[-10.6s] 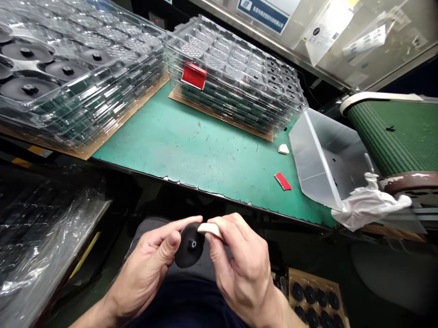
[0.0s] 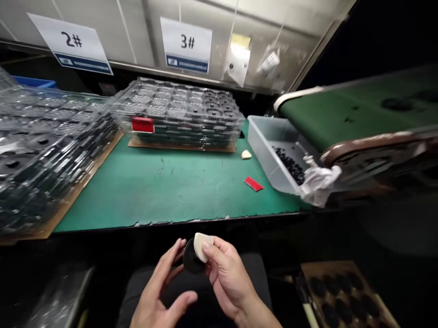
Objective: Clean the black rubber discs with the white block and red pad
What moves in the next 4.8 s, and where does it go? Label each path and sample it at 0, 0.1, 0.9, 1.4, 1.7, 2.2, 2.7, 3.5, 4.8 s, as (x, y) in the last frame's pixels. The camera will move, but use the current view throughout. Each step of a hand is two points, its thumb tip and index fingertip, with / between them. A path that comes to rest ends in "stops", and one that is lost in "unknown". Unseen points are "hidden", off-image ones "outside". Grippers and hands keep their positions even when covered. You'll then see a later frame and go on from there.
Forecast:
black rubber disc: (192, 256) (181, 284) (168, 290) (167, 295) (165, 303) (169, 314) (158, 291) (154, 299) (145, 280)
white wedge block: (203, 245) (191, 267) (199, 273) (195, 280) (192, 273) (191, 283) (182, 289) (182, 276) (151, 296)
right hand: (203, 240)/(197, 247) (190, 262)/(186, 270) (196, 294)/(190, 307) (191, 295)/(192, 314) (191, 290)/(193, 307) (193, 291)/(188, 305) (183, 297)/(181, 317) (182, 290)/(177, 298) (160, 294)/(158, 312)

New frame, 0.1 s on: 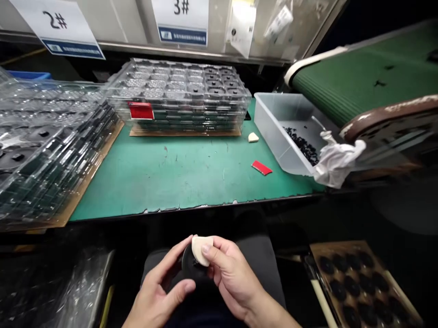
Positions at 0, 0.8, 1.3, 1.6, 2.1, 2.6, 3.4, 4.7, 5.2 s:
black rubber disc: (193, 264) (180, 270) (180, 274) (179, 281) (183, 291) (170, 270) (167, 277) (157, 260) (159, 268)
white wedge block: (202, 249) (209, 254) (206, 261) (202, 254) (202, 264) (194, 269) (193, 257) (163, 276) (172, 278)
left hand: (198, 273)/(191, 238) (185, 283)/(175, 239) (168, 267)/(177, 242) (158, 258)/(179, 246) (170, 260)/(185, 252) (158, 273)/(162, 247) (150, 262)/(171, 248) (152, 271)/(148, 243) (145, 263)/(157, 242)
right hand: (200, 244)/(197, 251) (208, 274)/(202, 286) (203, 274)/(205, 291) (202, 270)/(205, 286) (204, 271)/(200, 283) (195, 276)/(195, 294) (193, 270)/(189, 277) (172, 274)/(171, 290) (179, 271)/(181, 283)

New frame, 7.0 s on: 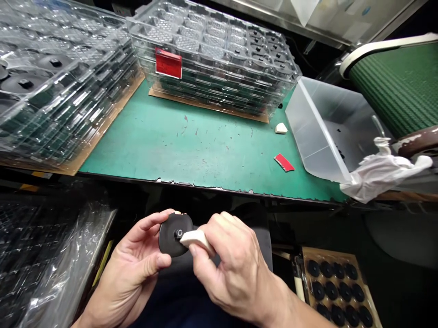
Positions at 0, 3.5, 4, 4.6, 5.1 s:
black rubber disc: hidden outside outside (207, 232) (206, 242)
white wedge block: (197, 240) outside outside (252, 210) (238, 245)
right hand: (199, 245)/(203, 258) outside unknown

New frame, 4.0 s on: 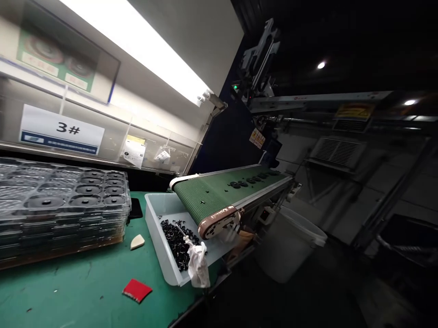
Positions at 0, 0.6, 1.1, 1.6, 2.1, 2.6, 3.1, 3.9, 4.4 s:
white wedge block: (184, 234) outside hidden hidden hidden hidden hidden hidden hidden

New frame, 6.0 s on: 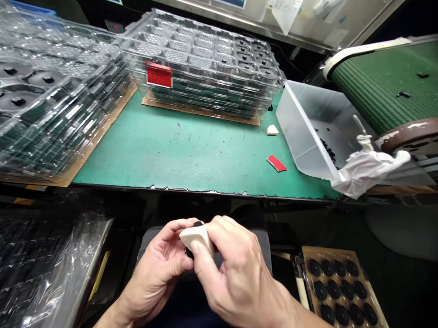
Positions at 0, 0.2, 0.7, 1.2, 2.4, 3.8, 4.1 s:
black rubber disc: (196, 228) (190, 244) (186, 234) (194, 231) (211, 263) (203, 256) (202, 257)
white wedge block: (196, 239) (211, 232) (245, 167) (238, 165) stops
red pad: (276, 163) (276, 163) (276, 163) (278, 163) (248, 243) (234, 233) (231, 237)
left hand: (195, 251)/(187, 222) (185, 245)/(185, 220) (179, 233)/(179, 208) (182, 225)/(188, 212) (216, 287)/(213, 235) (212, 273)/(203, 230) (213, 276)/(202, 232)
right hand: (204, 251)/(211, 270) (212, 237)/(214, 249) (241, 186)/(230, 183) (275, 161)/(280, 159) (262, 240)/(241, 215) (236, 246)/(230, 220) (234, 251)/(227, 227)

